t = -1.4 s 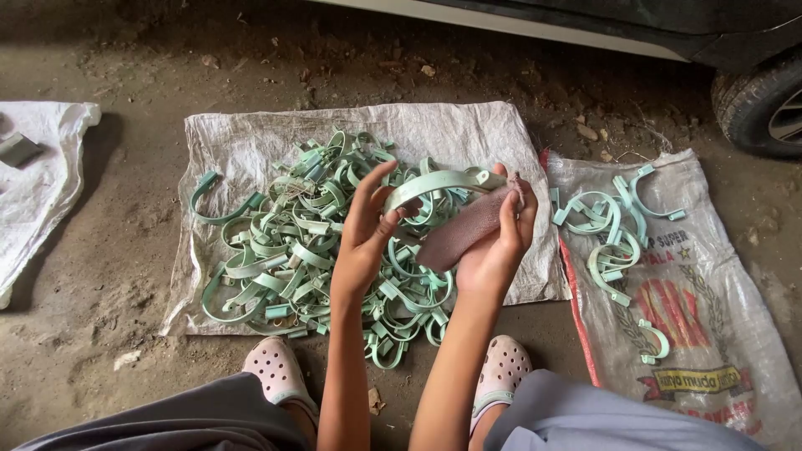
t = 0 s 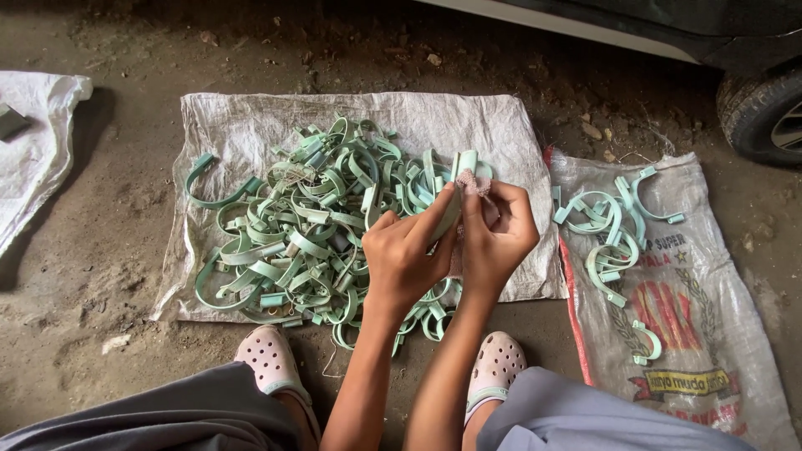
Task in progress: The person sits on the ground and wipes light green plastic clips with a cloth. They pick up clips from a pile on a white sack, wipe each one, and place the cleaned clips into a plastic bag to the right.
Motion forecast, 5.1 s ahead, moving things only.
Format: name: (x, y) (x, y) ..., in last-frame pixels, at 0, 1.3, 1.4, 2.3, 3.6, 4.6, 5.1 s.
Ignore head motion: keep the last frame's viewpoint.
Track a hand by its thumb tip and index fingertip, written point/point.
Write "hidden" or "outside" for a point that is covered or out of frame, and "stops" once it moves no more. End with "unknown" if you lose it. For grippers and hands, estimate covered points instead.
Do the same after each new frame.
pink cloth: (476, 200) (483, 226) (487, 208) (516, 235) (426, 293) (448, 189) (456, 170)
large light green plastic clip: (451, 200) (459, 209) (458, 209) (460, 192) (423, 195) (431, 196) (440, 197)
left hand: (446, 216)/(455, 189) (467, 222)/(466, 194) (467, 220)/(465, 193) (411, 209)/(418, 194) (370, 186)/(374, 164) (411, 197)/(434, 185) (411, 203)/(428, 186)
right hand: (466, 189)/(480, 184) (500, 192)/(506, 184) (484, 194)/(486, 193) (587, 210)/(592, 208) (436, 291)/(455, 275) (479, 193)/(487, 194) (492, 194)/(496, 200)

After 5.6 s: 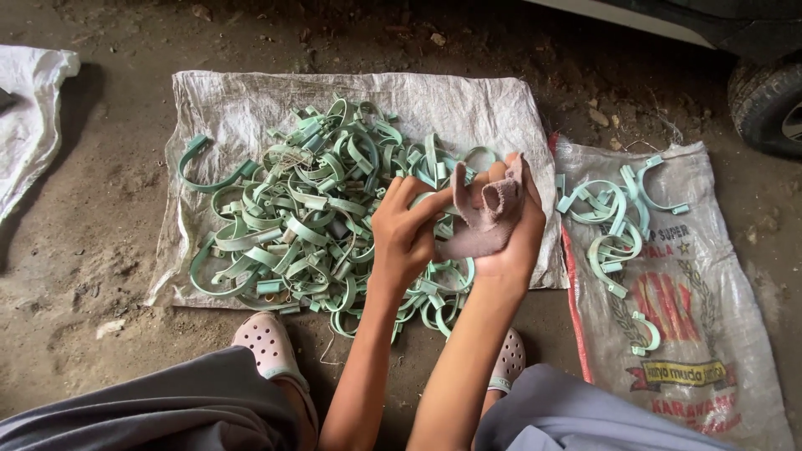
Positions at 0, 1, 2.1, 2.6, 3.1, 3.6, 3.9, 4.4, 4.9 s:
pink cloth: (486, 215) (468, 165) (468, 221) (456, 174) (459, 183) (485, 188) (592, 220) (423, 179) (407, 210)
large light green plastic clip: (449, 200) (426, 168) (446, 184) (442, 170) (449, 171) (451, 175) (372, 208) (407, 221) (402, 237)
left hand: (434, 197)/(462, 195) (396, 178)/(413, 160) (414, 183)/(438, 169) (417, 182)/(434, 162) (420, 184)/(441, 169) (419, 182)/(439, 172) (356, 165)/(381, 149) (396, 169)/(415, 159) (392, 172)/(415, 161)
right hand: (517, 172)/(506, 180) (540, 182)/(533, 182) (519, 183)/(523, 184) (468, 178)/(457, 182) (484, 178)/(486, 187) (487, 185)/(517, 165) (617, 219)/(650, 205) (415, 187)/(405, 191) (420, 213)/(396, 201)

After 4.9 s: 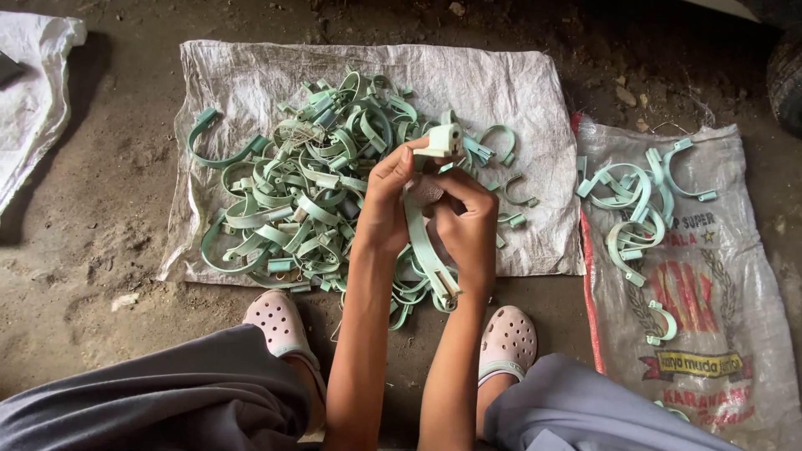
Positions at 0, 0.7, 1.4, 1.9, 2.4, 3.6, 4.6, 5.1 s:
pink cloth: (426, 190) (437, 247) (611, 252) (539, 212) (550, 184) outside (461, 125) (464, 113)
large light green plastic clip: (416, 219) (436, 228) (698, 226) (626, 242) stops
small light green plastic clip: (510, 189) (510, 189) (510, 189) (510, 189) (573, 148) outside (383, 72) (421, 83)
left hand: (411, 149)/(435, 137) (446, 150)/(458, 121) (469, 163)/(463, 130) (459, 165)/(461, 139) (490, 65)/(497, 31) outside/(785, 12) (372, 98)/(393, 98) (412, 115)/(408, 72)
right hand: (439, 194)/(414, 181) (440, 223)/(434, 204) (648, 237)/(652, 239) (548, 188)/(548, 174) (564, 168)/(567, 164) outside (499, 78)/(493, 73) (481, 72)/(481, 63)

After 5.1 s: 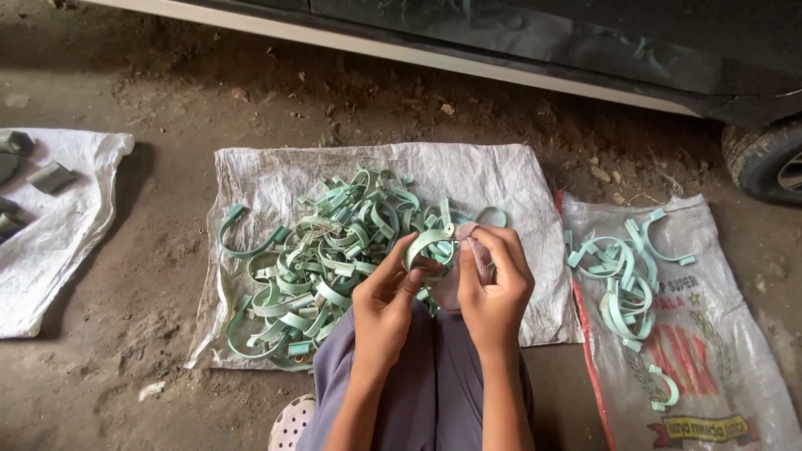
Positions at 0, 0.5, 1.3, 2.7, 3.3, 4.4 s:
pink cloth: (459, 269) (469, 281) (468, 297) (479, 293) (475, 304) (479, 326)
small light green plastic clip: (426, 239) (438, 256) (450, 267) (451, 278) (467, 301) (464, 301)
left hand: (421, 270)/(417, 235) (427, 283)/(420, 248) (427, 287)/(431, 255) (422, 289)/(436, 267) (424, 301)/(462, 294) (429, 299)/(452, 282)
right hand: (469, 243)/(468, 235) (484, 250)/(480, 254) (497, 267)/(480, 275) (502, 259)/(503, 263) (480, 264)/(495, 244) (477, 267)/(487, 276)

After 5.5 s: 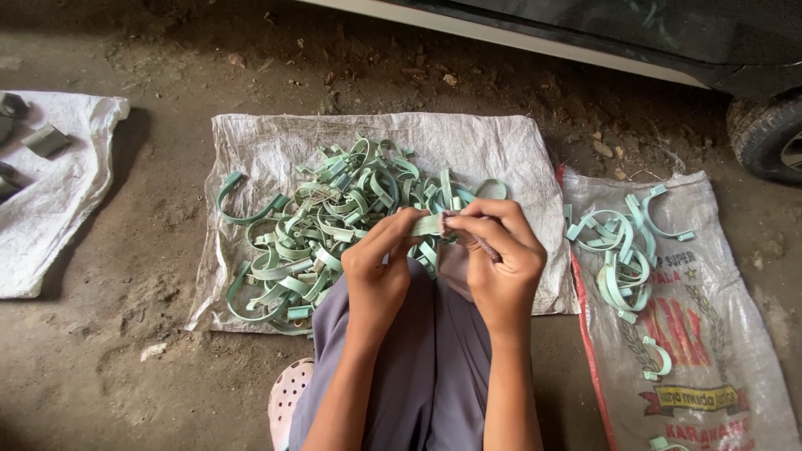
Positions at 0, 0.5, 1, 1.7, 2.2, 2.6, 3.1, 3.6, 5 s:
pink cloth: (456, 263) (451, 265) (446, 266) (453, 259) (451, 267) (465, 263) (458, 275) (450, 276) (441, 277)
small light green plastic clip: (427, 225) (424, 230) (426, 238) (432, 226) (430, 230) (440, 227) (437, 238) (418, 199) (427, 245)
left hand: (417, 232)/(423, 212) (423, 233)/(429, 214) (428, 238)/(432, 216) (418, 235)/(427, 210) (426, 238)/(431, 213) (434, 239)/(430, 214) (441, 245)/(440, 219) (425, 236)/(418, 211) (414, 247)/(434, 234)
right hand: (453, 216)/(448, 220) (463, 216)/(435, 229) (466, 226)/(426, 239) (474, 216)/(443, 223) (464, 221)/(442, 229) (483, 212)/(468, 221) (456, 218)/(447, 231) (449, 223)/(444, 225) (450, 233)/(426, 251)

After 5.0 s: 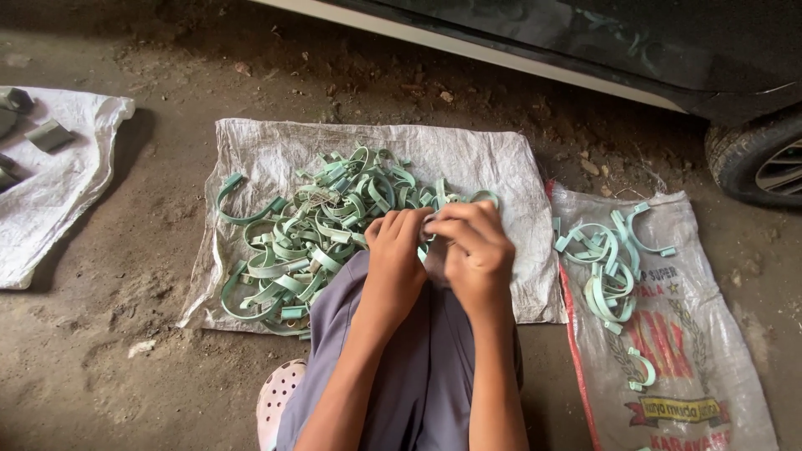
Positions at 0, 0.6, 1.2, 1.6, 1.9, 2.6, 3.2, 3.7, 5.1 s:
pink cloth: (439, 257) (438, 261) (448, 251) (439, 262) (434, 259) (463, 249) (462, 251) (454, 259) (457, 257)
small light green plastic clip: (426, 229) (426, 227) (433, 219) (427, 225) (424, 229) (436, 219) (442, 219) (427, 208) (423, 209)
left hand: (413, 234)/(432, 220) (410, 239)/(432, 214) (426, 233)/(431, 213) (419, 235)/(427, 212) (423, 235)/(431, 213) (424, 231)/(438, 213) (425, 234)/(436, 216) (409, 226)/(418, 209) (420, 214)/(430, 199)
right hand: (448, 217)/(426, 232) (455, 217)/(427, 234) (476, 209)/(448, 217) (456, 214)/(427, 230) (451, 214)/(425, 229) (476, 204)/(465, 210) (485, 201)/(469, 202) (471, 207)/(455, 205) (477, 203)/(478, 190)

